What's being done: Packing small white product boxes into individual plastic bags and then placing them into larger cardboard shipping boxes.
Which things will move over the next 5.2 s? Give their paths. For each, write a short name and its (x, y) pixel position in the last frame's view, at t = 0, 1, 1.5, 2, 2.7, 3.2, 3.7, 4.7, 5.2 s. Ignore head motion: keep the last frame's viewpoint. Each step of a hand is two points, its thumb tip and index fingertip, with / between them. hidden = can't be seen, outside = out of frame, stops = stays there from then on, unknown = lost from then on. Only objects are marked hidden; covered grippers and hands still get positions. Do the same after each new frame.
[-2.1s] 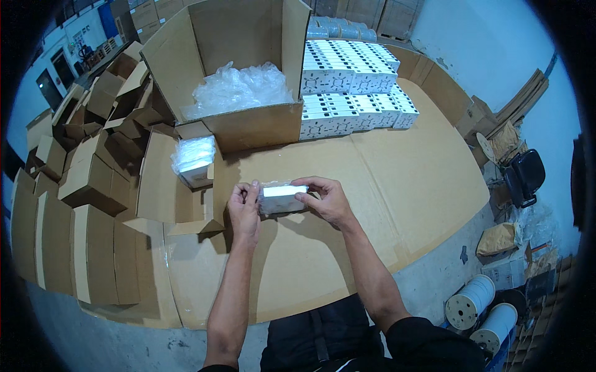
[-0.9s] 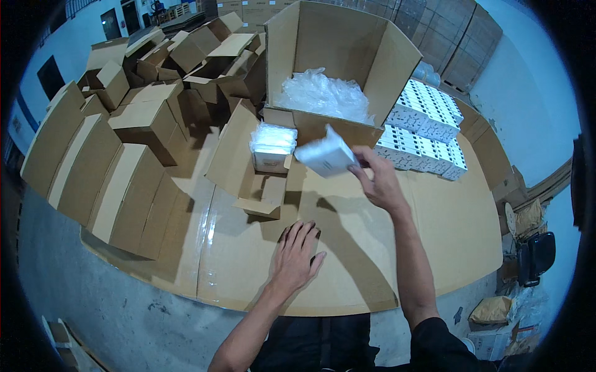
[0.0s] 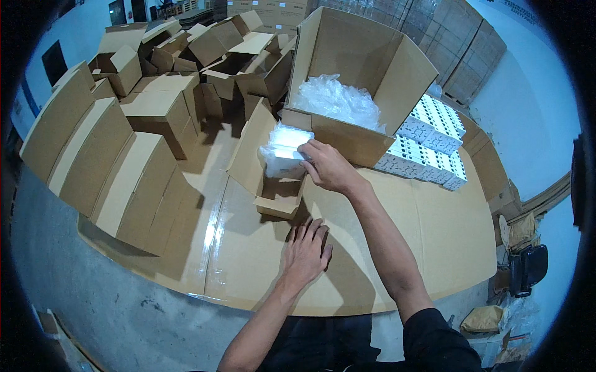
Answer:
small white product box: (455, 183) (455, 183) (455, 183) (450, 182) (443, 199) (362, 186) (354, 184) (360, 184) (360, 184)
left hand: (329, 246)/(324, 229) (325, 240)/(322, 215) (339, 201)/(338, 183) (338, 201)/(339, 183) (339, 201)/(341, 185) (341, 181)/(338, 179) (333, 189)/(334, 174) (349, 91)/(346, 86) (339, 90)/(345, 88)
right hand: (303, 164)/(301, 151) (355, 190)/(359, 171) (430, 199)/(430, 195) (452, 188)/(460, 176) (444, 205)/(447, 198) (365, 200)/(367, 186) (360, 196)/(372, 182) (371, 204)/(376, 185) (368, 206)/(373, 190)

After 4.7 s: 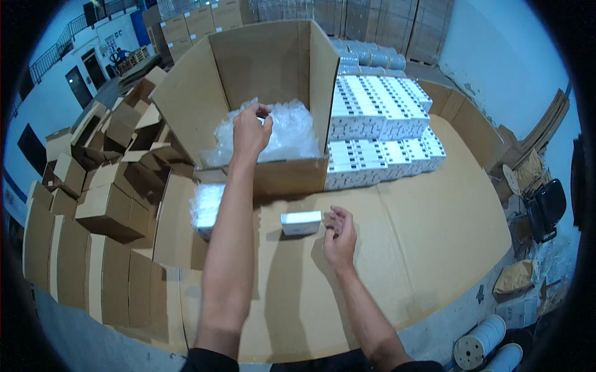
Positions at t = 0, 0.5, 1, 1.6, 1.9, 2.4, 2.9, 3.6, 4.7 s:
clear plastic bag: hidden hidden (280, 65) (312, 252) (307, 254) (294, 255) (310, 286) (296, 264) (303, 271)
left hand: (269, 116)/(266, 111) (274, 110)/(280, 105) (258, 58)/(251, 61) (286, 255)/(285, 260) (280, 261)/(282, 264) (268, 247)/(272, 253) (304, 267)/(288, 248) (286, 252)/(283, 249) (310, 268)/(298, 254)
right hand: (334, 230)/(335, 208) (332, 232)/(333, 213) (331, 231)/(331, 216) (312, 261)/(316, 248) (322, 252)/(318, 253) (320, 253)/(319, 255) (320, 265)/(324, 269) (314, 256)/(311, 257) (316, 257)/(315, 251)

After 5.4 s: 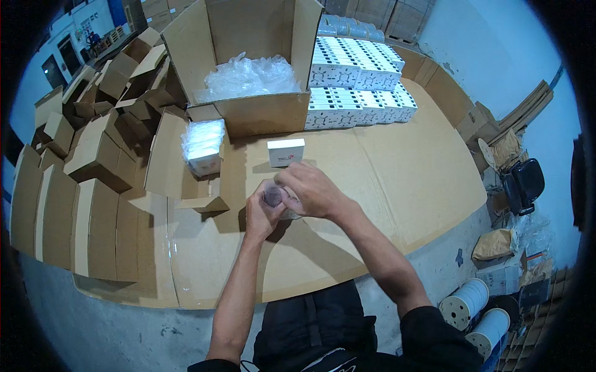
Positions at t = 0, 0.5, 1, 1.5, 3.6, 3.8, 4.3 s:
small white product box: (286, 153) (286, 153) (286, 153) (306, 145) (290, 169) (286, 174) (281, 174)
clear plastic bag: (280, 201) (285, 197) (281, 185) (280, 182) (287, 185) (284, 186) (279, 176)
left hand: (289, 201)/(280, 185) (299, 211)/(285, 179) (294, 205)/(277, 182) (291, 199)/(275, 177) (290, 193)/(278, 177) (282, 182)/(278, 175) (268, 164)/(267, 159)
right hand: (284, 193)/(284, 184) (285, 194)/(277, 185) (306, 153)/(299, 130) (316, 150)/(314, 139) (303, 154)/(307, 150) (300, 159)/(302, 155) (292, 159)/(287, 160)

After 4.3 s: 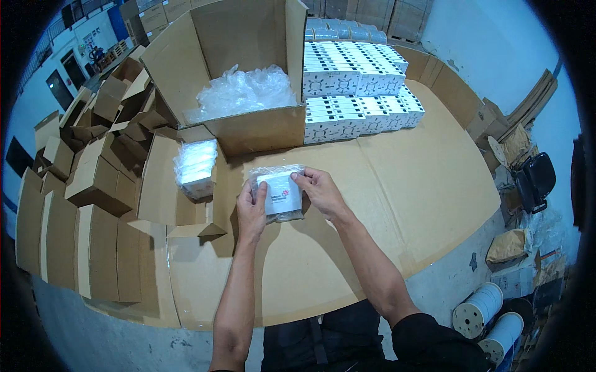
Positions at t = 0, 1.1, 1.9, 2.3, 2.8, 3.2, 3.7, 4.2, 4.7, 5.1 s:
small white product box: (280, 193) (281, 186) (283, 197) (285, 197) (284, 198) (283, 198) (291, 173) (193, 176) (196, 190) (197, 192)
clear plastic bag: (278, 195) (274, 185) (279, 194) (280, 195) (281, 197) (281, 198) (286, 174) (189, 176) (193, 190) (196, 191)
left hand: (266, 183)/(266, 178) (274, 186)/(266, 171) (269, 184)/(265, 184) (269, 184)/(266, 185) (267, 192)/(255, 185) (282, 201)/(276, 187) (288, 230)/(264, 201) (293, 269)/(270, 243) (291, 272)/(269, 246) (288, 270)/(265, 242)
right hand: (292, 176)/(287, 178) (288, 191)/(283, 174) (292, 181)/(298, 181) (296, 192)/(291, 183) (298, 196)/(294, 186) (299, 193)/(295, 178) (312, 173)/(307, 161) (225, 165)/(222, 152) (216, 187)/(212, 177) (217, 197)/(211, 178)

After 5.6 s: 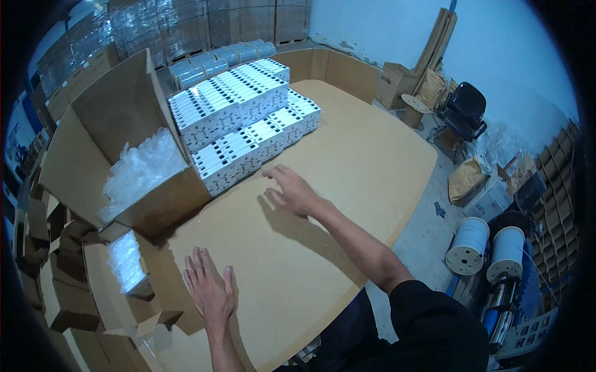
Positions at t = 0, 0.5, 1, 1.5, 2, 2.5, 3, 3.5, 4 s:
small white product box: (294, 132) (294, 132) (294, 132) (274, 143) (279, 154) (226, 220) (201, 226) (202, 231) (200, 232)
left hand: (228, 271)/(202, 252) (215, 249)/(199, 231) (216, 248)/(199, 231) unknown
right hand: (269, 192)/(265, 175) (299, 134)/(301, 115) (292, 134)/(301, 114) (284, 146)/(280, 133) (295, 156)/(290, 146) (240, 218)/(235, 207) (221, 230)/(221, 219) (224, 232)/(219, 214) (239, 229)/(229, 209)

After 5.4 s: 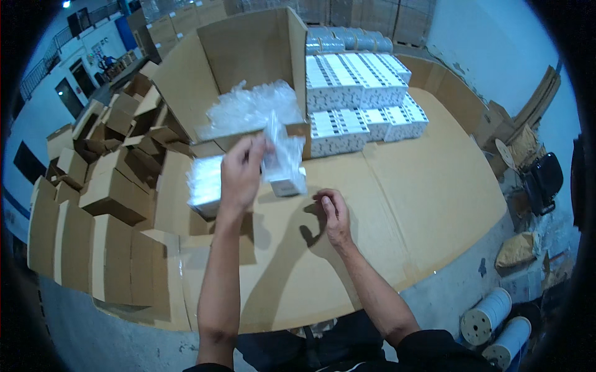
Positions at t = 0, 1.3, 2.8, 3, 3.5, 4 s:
clear plastic bag: (281, 152) (295, 226) (302, 221) (291, 211) (297, 219) (292, 226)
left hand: (262, 140)/(268, 154) (276, 208)/(279, 214) (283, 228)/(286, 208) (277, 216)/(280, 216) (288, 221)/(285, 221) (249, 204)/(257, 199)
right hand: (319, 199)/(319, 195) (311, 198)/(311, 200) (313, 207)/(313, 201) (320, 205)/(332, 176) (329, 191)/(318, 188) (312, 204)/(308, 209)

